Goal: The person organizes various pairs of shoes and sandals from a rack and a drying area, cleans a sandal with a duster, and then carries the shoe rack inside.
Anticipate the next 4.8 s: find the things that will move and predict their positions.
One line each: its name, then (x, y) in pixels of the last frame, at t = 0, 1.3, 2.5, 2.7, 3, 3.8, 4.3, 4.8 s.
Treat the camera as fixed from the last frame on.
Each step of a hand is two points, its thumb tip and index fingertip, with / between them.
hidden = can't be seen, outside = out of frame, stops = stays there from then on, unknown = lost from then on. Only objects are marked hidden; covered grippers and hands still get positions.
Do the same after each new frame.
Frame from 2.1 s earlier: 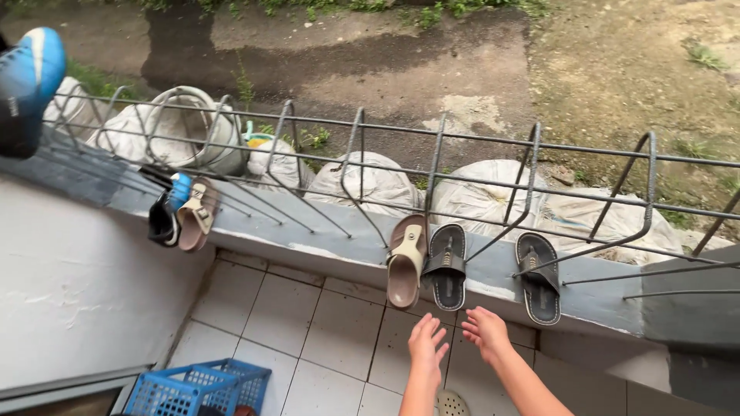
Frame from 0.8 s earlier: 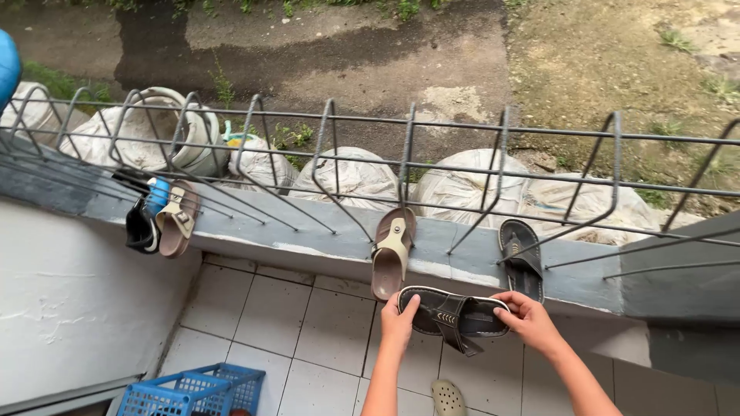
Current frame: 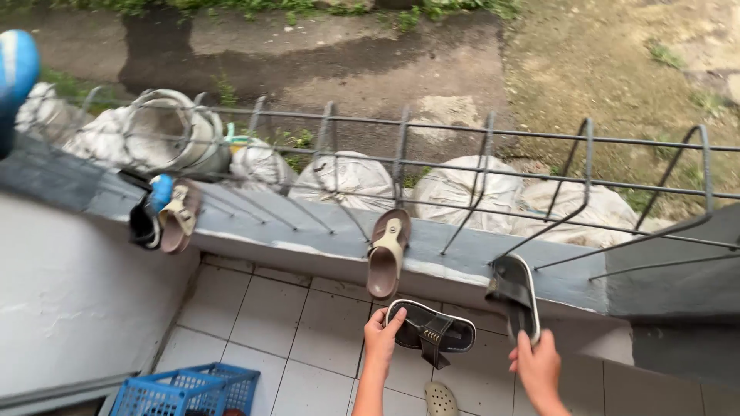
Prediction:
black sandal with loose strap: (431, 329) outside outside outside outside hidden hidden hidden
black sandal with white trim: (516, 298) outside outside outside outside outside outside hidden
left hand: (401, 309)/(402, 311) outside outside outside outside outside outside outside
right hand: (520, 332)/(526, 343) outside outside outside outside outside (225, 412)/(218, 409) (220, 415)/(213, 410)

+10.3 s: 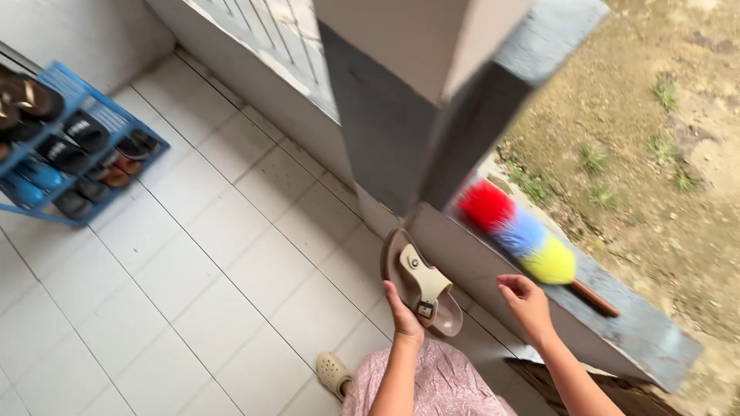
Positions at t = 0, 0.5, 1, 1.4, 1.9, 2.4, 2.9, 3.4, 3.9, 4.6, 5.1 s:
beige and brown buckle sandal: (422, 283) (460, 302) (153, 341) outside outside outside outside outside outside outside (20, 134)
red, blue and yellow feather duster: (523, 235) (523, 240) (333, 334) (140, 305) (87, 242) outside outside outside (35, 71) (0, 61) (101, 83)
left hand: (383, 285)/(409, 267) (418, 301)/(448, 281) (105, 390)/(154, 328) outside outside outside outside outside outside outside (9, 147)/(8, 151)
right hand: (500, 287)/(498, 279) (562, 312)/(567, 298) (407, 384)/(402, 363) (169, 354)/(159, 335) (109, 259)/(93, 245) outside outside outside (29, 94)/(41, 90) outside (43, 128)/(58, 124)

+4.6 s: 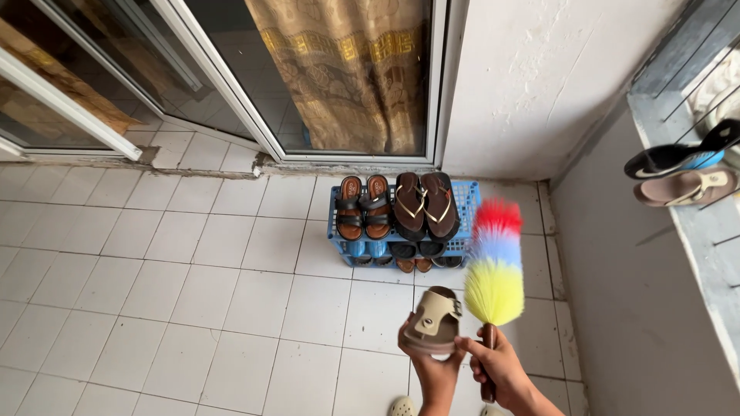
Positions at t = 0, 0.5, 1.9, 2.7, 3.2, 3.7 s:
beige and brown buckle sandal: (434, 322) (446, 330) (431, 257) (419, 245) (428, 273) (449, 281)
red, blue and yellow feather duster: (496, 257) (526, 293) (484, 265) (480, 264) (482, 281) (491, 286)
left hand: (466, 340)/(406, 324) (440, 369)/(423, 336) (427, 268)/(421, 261) (415, 239)/(413, 236) (429, 300)/(423, 291) (445, 299)/(440, 291)
right hand: (461, 338)/(477, 339) (470, 351)/(484, 352) (451, 308)/(454, 310) (446, 308)/(450, 309) (445, 325)/(449, 326) (456, 323)/(461, 325)

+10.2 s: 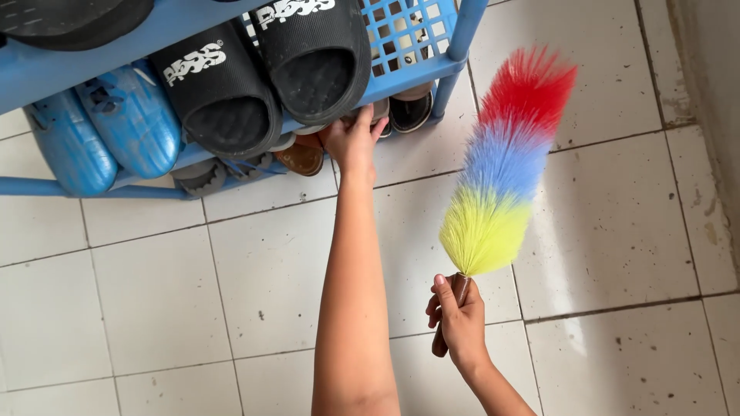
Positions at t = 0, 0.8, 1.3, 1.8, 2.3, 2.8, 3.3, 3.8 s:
red, blue and yellow feather duster: (506, 165) (633, 113) hidden hidden hidden hidden hidden hidden
left hand: (372, 105)/(364, 103) (449, 156)/(455, 140) unknown
right hand: (440, 276)/(439, 289) (580, 311)/(579, 334) unknown

